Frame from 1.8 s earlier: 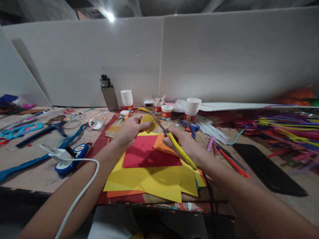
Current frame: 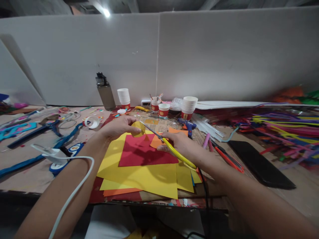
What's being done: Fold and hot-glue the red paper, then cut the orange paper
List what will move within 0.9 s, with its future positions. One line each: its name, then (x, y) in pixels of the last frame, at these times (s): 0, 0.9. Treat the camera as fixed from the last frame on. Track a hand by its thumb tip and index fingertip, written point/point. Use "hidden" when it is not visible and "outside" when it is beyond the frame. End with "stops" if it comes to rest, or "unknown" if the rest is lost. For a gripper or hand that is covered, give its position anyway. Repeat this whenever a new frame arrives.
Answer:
scissors with yellow and red handles: (168, 144) (160, 163)
yellow paper circle: (139, 128) (134, 120)
left hand: (142, 131)/(143, 130) (138, 122)/(136, 119)
right hand: (157, 148)/(159, 142) (157, 173)/(158, 161)

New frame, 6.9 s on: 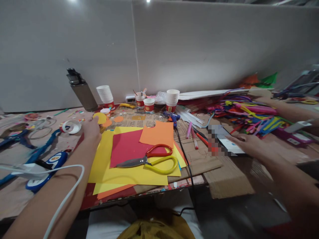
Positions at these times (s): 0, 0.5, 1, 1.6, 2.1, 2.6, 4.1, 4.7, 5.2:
yellow paper circle: hidden (100, 116) (109, 116) (129, 123) (130, 122) (137, 124) (141, 121) (143, 119) (144, 120)
orange paper sheet: (158, 135) (158, 135) (158, 135) (158, 132) (154, 121) (149, 116) (145, 134) (146, 131) (147, 132)

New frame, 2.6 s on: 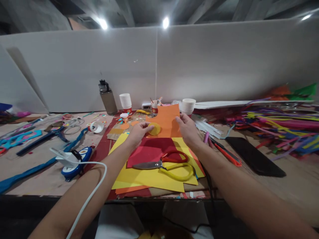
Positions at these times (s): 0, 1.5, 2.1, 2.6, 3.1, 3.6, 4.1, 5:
yellow paper circle: (154, 129) (159, 126) (161, 124) (162, 125) (162, 125) (161, 125) (153, 116) (152, 123)
orange paper sheet: (166, 122) (162, 139) (163, 136) (164, 137) (164, 137) (163, 136) (163, 124) (164, 125)
left hand: (156, 127)/(154, 126) (160, 124)/(157, 115) (158, 124)/(151, 130) (160, 128)/(154, 131) (160, 129)/(155, 132) (160, 127)/(153, 130) (153, 119)/(146, 123) (154, 128)/(152, 122)
right hand: (175, 118)/(173, 117) (161, 126)/(161, 126) (162, 124)/(163, 122) (163, 125)/(163, 122) (163, 126)/(164, 122) (166, 121)/(167, 120) (165, 126)/(164, 121) (167, 126)/(168, 125)

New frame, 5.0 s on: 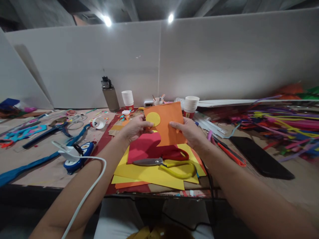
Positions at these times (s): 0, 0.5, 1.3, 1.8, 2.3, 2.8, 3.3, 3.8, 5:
scissors with yellow and red handles: (164, 163) (164, 163) (164, 163) (164, 163) (164, 163) (164, 163) (168, 143) (162, 129) (161, 133)
yellow paper circle: (153, 119) (153, 117) (154, 119) (156, 119) (154, 119) (128, 108) (129, 107) (132, 107) (143, 112)
orange paper sheet: (166, 122) (166, 114) (166, 113) (163, 111) (163, 109) (136, 99) (137, 98) (139, 96) (152, 99)
left hand: (155, 125)/(153, 118) (156, 123)/(156, 118) (159, 123)/(157, 120) (163, 123)/(159, 119) (157, 120)/(156, 117) (131, 109)/(127, 106) (130, 108)/(128, 107) (132, 107)/(131, 106) (144, 113)/(143, 112)
right hand: (168, 123)/(170, 122) (174, 116)/(177, 112) (178, 117)/(185, 103) (163, 130)/(157, 119) (163, 129)/(160, 118) (176, 167)/(164, 158) (174, 152)/(161, 137) (155, 132)/(155, 129) (153, 134)/(156, 134)

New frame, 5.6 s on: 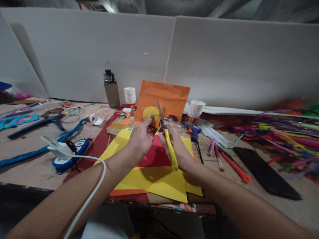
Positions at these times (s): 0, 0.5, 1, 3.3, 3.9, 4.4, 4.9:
yellow paper circle: (151, 114) (151, 114) (151, 114) (155, 114) (153, 114) (151, 113) (144, 109)
orange paper sheet: (163, 101) (164, 100) (164, 100) (172, 105) (168, 106) (165, 105) (154, 100)
left hand: (152, 116)/(150, 115) (152, 115)/(151, 115) (153, 115)/(151, 114) (158, 116)/(156, 108) (157, 115)/(154, 106) (153, 114)/(151, 105) (148, 109)/(144, 107)

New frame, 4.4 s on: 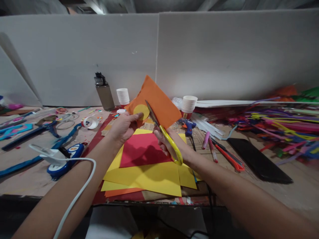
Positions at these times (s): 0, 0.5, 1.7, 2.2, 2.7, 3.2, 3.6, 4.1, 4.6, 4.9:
yellow paper circle: (141, 112) (134, 109) (140, 113) (143, 116) (144, 115) (144, 115) (146, 116) stops
orange paper sheet: (155, 103) (143, 99) (152, 104) (158, 108) (158, 106) (157, 107) (161, 107) stops
left hand: (143, 113)/(140, 104) (138, 108)/(133, 106) (145, 113)/(142, 108) (150, 117)/(147, 115) (150, 117)/(147, 113) (150, 117)/(147, 114) (151, 117)/(148, 113) stops
right hand: (152, 132)/(157, 135) (151, 136)/(157, 138) (152, 136)/(155, 136) (156, 130)/(158, 137) (158, 143)/(157, 138) (161, 144)/(159, 137) (160, 141)/(159, 135) (156, 132)/(161, 136) stops

